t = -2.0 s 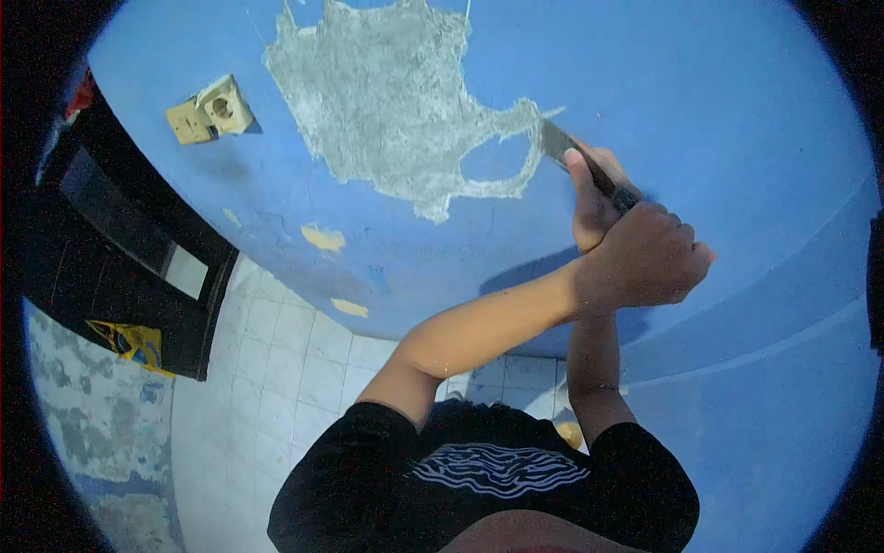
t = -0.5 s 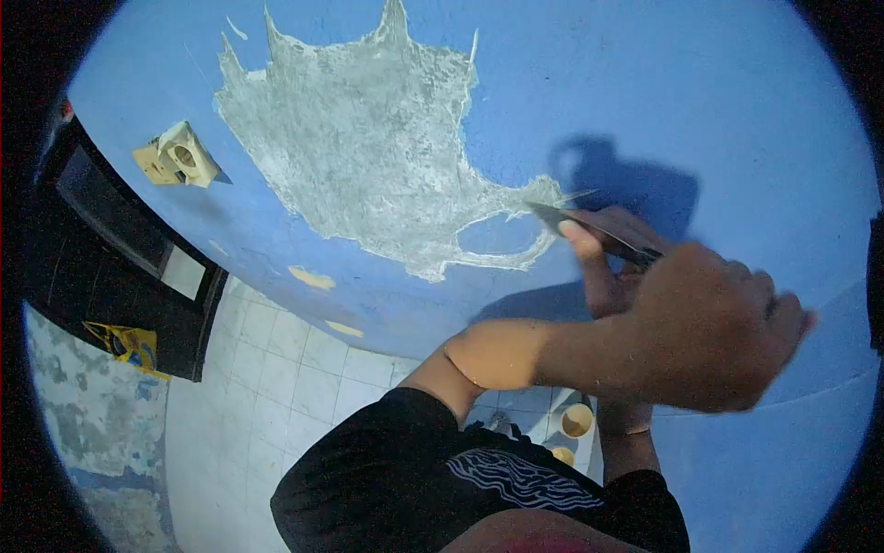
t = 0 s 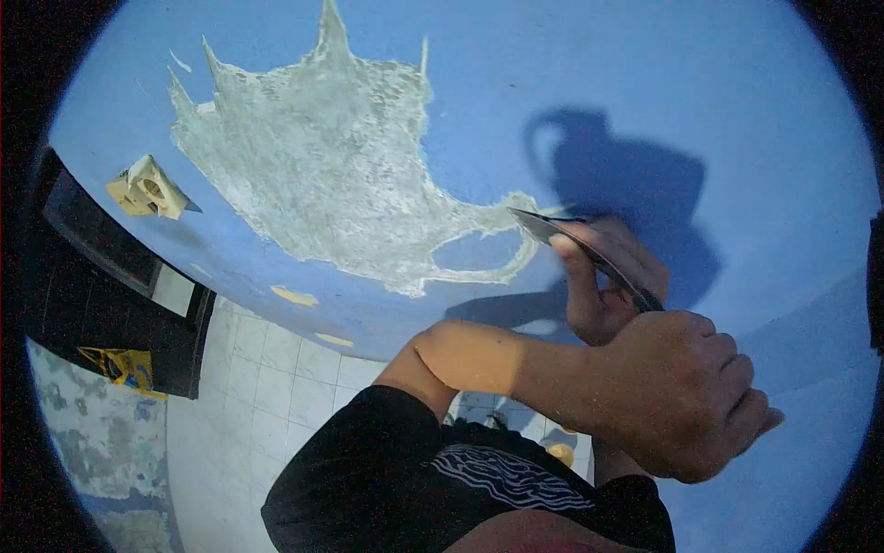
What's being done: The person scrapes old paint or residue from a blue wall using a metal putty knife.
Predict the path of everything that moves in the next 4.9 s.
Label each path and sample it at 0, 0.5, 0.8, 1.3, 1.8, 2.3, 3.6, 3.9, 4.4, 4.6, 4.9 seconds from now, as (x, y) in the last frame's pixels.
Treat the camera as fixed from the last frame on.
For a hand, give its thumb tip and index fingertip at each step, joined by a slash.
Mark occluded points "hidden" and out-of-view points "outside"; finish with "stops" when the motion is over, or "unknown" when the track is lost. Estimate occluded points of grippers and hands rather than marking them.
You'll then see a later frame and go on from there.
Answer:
metal putty knife with black handle: (617, 276) (609, 283) (603, 277) (600, 281) (623, 297) (607, 295) (604, 307) (594, 316) (598, 316) (589, 317) (587, 316)
left hand: (758, 424)/(727, 406) (751, 439)/(724, 412) (748, 407)/(716, 393) (739, 424)/(708, 413) (739, 444)/(718, 420) (725, 427)/(698, 407) (670, 422)/(668, 398) (667, 419)/(652, 411) (643, 429)/(640, 422) (640, 435)/(642, 407) (642, 440)/(642, 411)
right hand: (561, 242)/(564, 228) (546, 251)/(550, 238) (560, 238)/(562, 231) (562, 246)/(559, 241) (568, 249)/(569, 244) (558, 247)/(561, 244) (563, 260)/(563, 265) (555, 259)/(556, 265) (552, 264)/(560, 270) (542, 261)/(550, 269) (538, 263)/(545, 271)

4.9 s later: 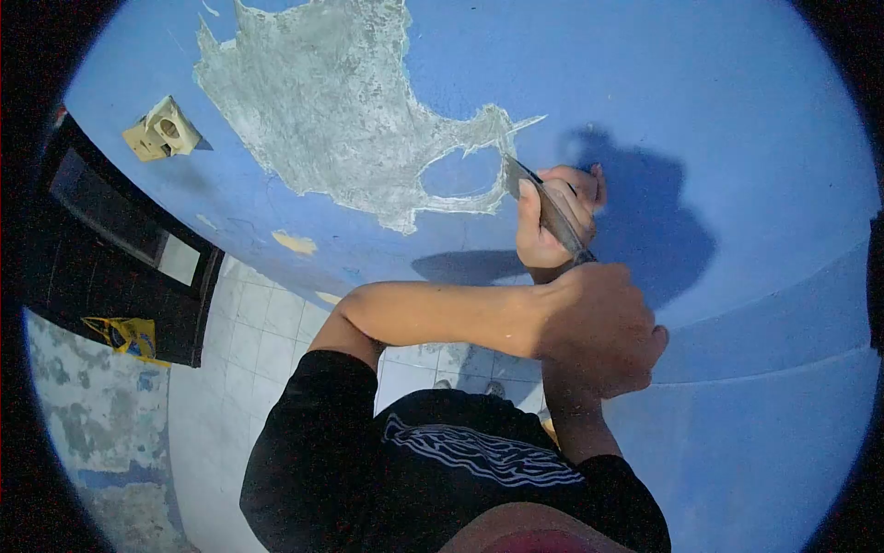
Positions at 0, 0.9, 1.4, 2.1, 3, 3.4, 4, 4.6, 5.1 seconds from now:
metal putty knife with black handle: (566, 232) (558, 250) (539, 254) (546, 259) (551, 256) (537, 267) (512, 276) (501, 276) (489, 273)
left hand: (630, 373)/(628, 340) (607, 366)/(611, 350) (578, 374)/(583, 361) (589, 381)/(595, 357) (602, 373)/(604, 348) (578, 382)/(586, 355) (551, 367)/(552, 352) (530, 362)/(529, 346) (477, 285)/(504, 311)
right hand: (518, 182)/(525, 192) (516, 195)/(521, 206) (518, 195)/(513, 202) (516, 200)/(513, 208) (515, 199)/(512, 203) (514, 206)/(510, 216) (502, 236)/(514, 233) (490, 222)/(487, 243) (496, 208)/(497, 237)

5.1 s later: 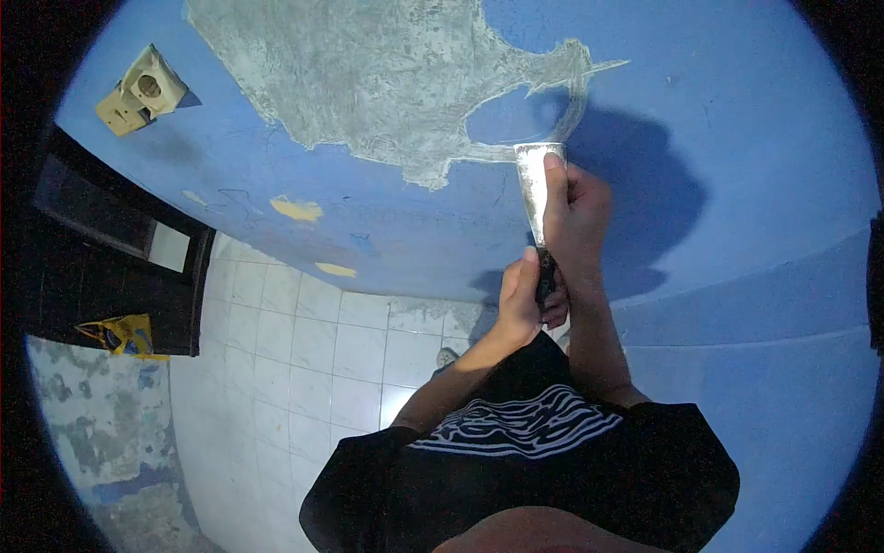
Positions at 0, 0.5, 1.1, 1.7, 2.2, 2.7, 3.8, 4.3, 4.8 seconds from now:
metal putty knife with black handle: (540, 231) (565, 222) (565, 227) (567, 229) (573, 217) (593, 216) (589, 216) (593, 211) (601, 213)
left hand: (525, 245)/(553, 273) (555, 229)/(590, 266) (564, 227)/(592, 250) (561, 223)/(594, 257) (570, 220)/(604, 262) (590, 217)/(630, 245) (586, 207)/(619, 245) (589, 212)/(622, 238) (597, 209)/(631, 234)
right hand: (552, 158)/(547, 191) (553, 156)/(567, 189) (552, 169)/(571, 197) (547, 157)/(567, 187) (555, 154)/(577, 187) (573, 149)/(598, 181) (562, 145)/(593, 174) (571, 147)/(594, 171) (569, 148)/(590, 165)

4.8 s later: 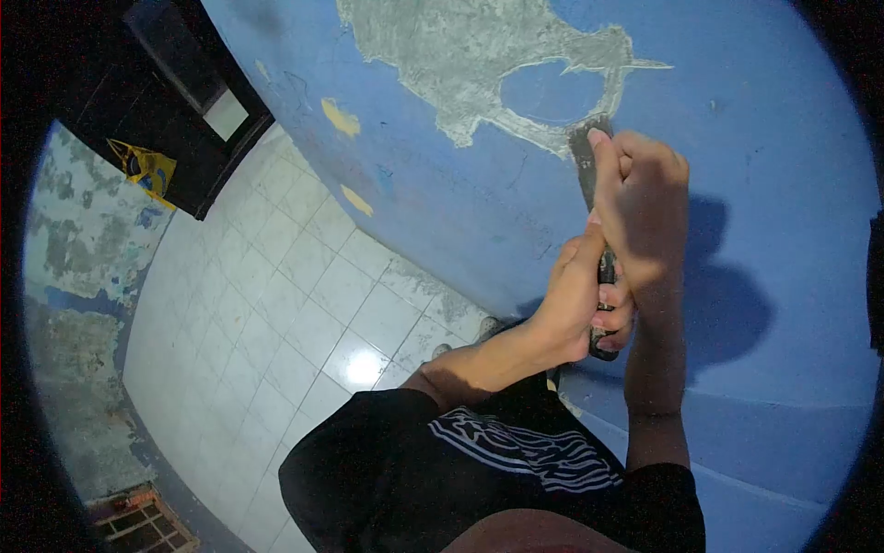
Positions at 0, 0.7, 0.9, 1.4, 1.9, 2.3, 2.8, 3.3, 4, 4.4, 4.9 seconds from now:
metal putty knife with black handle: (598, 221) (609, 252) (596, 241) (579, 231) (576, 222) (546, 191) (583, 214) (608, 210) (597, 195) (599, 172) (602, 199)
left hand: (596, 216)/(620, 257) (584, 273)/(605, 296) (576, 276)/(595, 302) (574, 255)/(598, 289) (568, 238)/(595, 275) (537, 214)/(565, 251) (568, 231)/(584, 279) (592, 221)/(607, 277) (580, 204)/(591, 263) (577, 195)/(590, 255) (578, 213)/(590, 273)
right hand: (591, 144)/(608, 171) (661, 172)/(656, 209) (643, 155)/(647, 195) (590, 161)/(606, 194) (584, 182)/(593, 204) (562, 190)/(567, 198) (613, 183)/(614, 197) (627, 142)/(619, 180) (618, 125)/(610, 157) (618, 118)/(617, 153) (621, 132)/(618, 159)

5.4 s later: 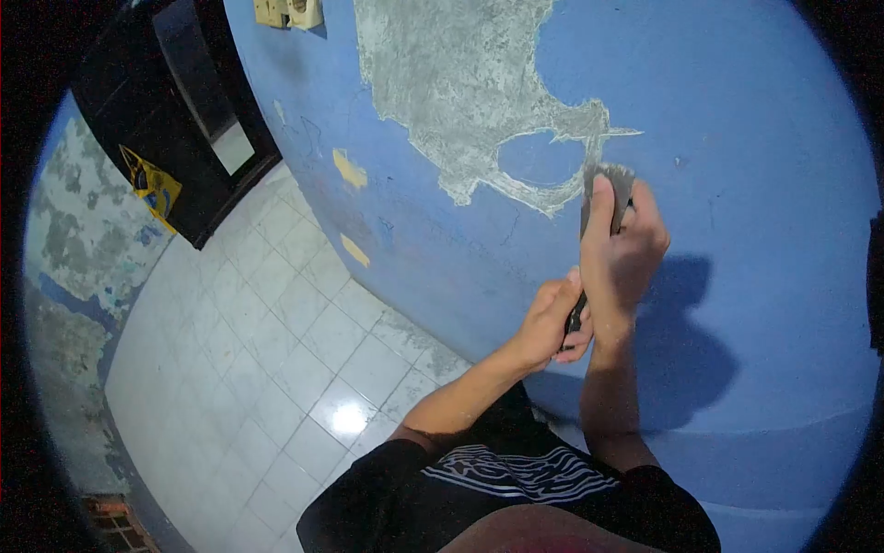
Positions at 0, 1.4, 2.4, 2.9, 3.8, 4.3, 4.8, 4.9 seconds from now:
metal putty knife with black handle: (587, 259) (555, 290) (525, 274) (523, 270) (526, 270) stops
left hand: (568, 268)/(580, 319) (542, 310)/(554, 323) (535, 322)/(523, 279) (539, 328)/(521, 278) (528, 327)/(523, 285) (529, 330)/(524, 285) (532, 325)/(527, 286) (537, 326)/(531, 288)
right hand: (602, 178)/(608, 201) (586, 226)/(593, 253) (519, 261)/(515, 244) (508, 235)/(519, 241) (514, 239)/(514, 237) (511, 236)/(516, 239) stops

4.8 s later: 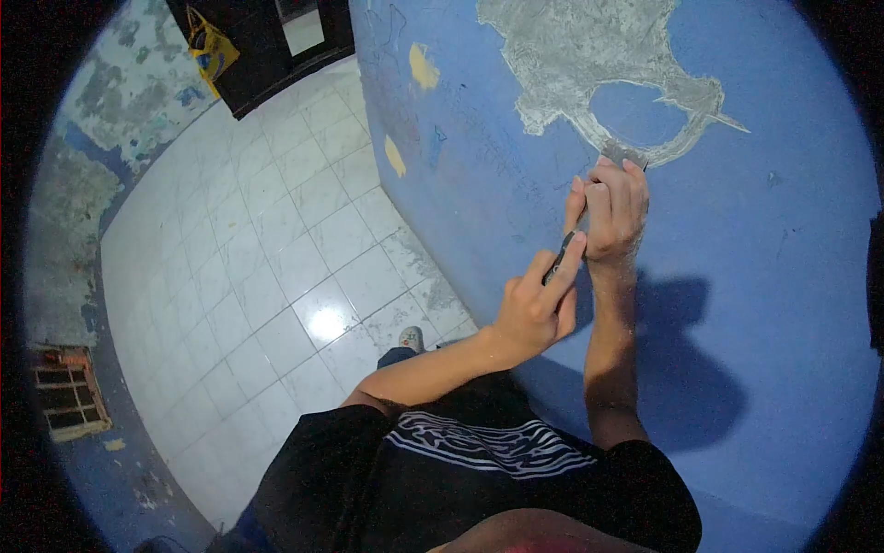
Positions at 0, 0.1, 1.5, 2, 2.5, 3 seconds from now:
metal putty knife with black handle: (583, 223) (586, 224) (575, 211) (570, 209) (590, 217) (588, 224)
left hand: (564, 279)/(578, 234) (568, 282)/(581, 237) (549, 264)/(570, 224) (533, 253)/(562, 213) (570, 281)/(584, 230) (571, 279)/(583, 230)
right hand: (580, 179)/(588, 187) (582, 180)/(589, 187) (567, 171)/(577, 180) (559, 158)/(574, 171) (572, 176)/(586, 187) (571, 180)/(585, 181)

